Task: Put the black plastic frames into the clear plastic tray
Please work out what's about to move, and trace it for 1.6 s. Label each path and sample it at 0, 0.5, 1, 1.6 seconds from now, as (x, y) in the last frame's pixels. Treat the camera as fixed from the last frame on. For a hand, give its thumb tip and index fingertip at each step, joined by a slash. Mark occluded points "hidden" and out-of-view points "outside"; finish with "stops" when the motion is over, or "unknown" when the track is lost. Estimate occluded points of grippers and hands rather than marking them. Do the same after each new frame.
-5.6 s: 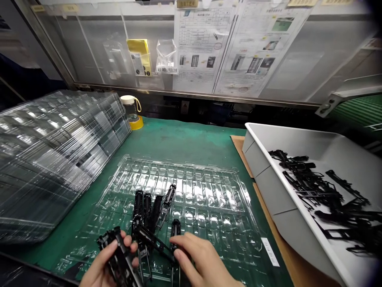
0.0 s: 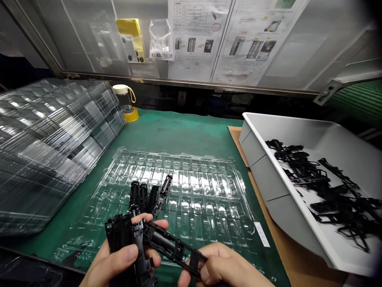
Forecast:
bunch of black plastic frames: hidden hidden (131, 248) (122, 252)
right hand: (206, 278)/outside (208, 276)/outside (200, 266)/(179, 274) (166, 217)/(160, 214)

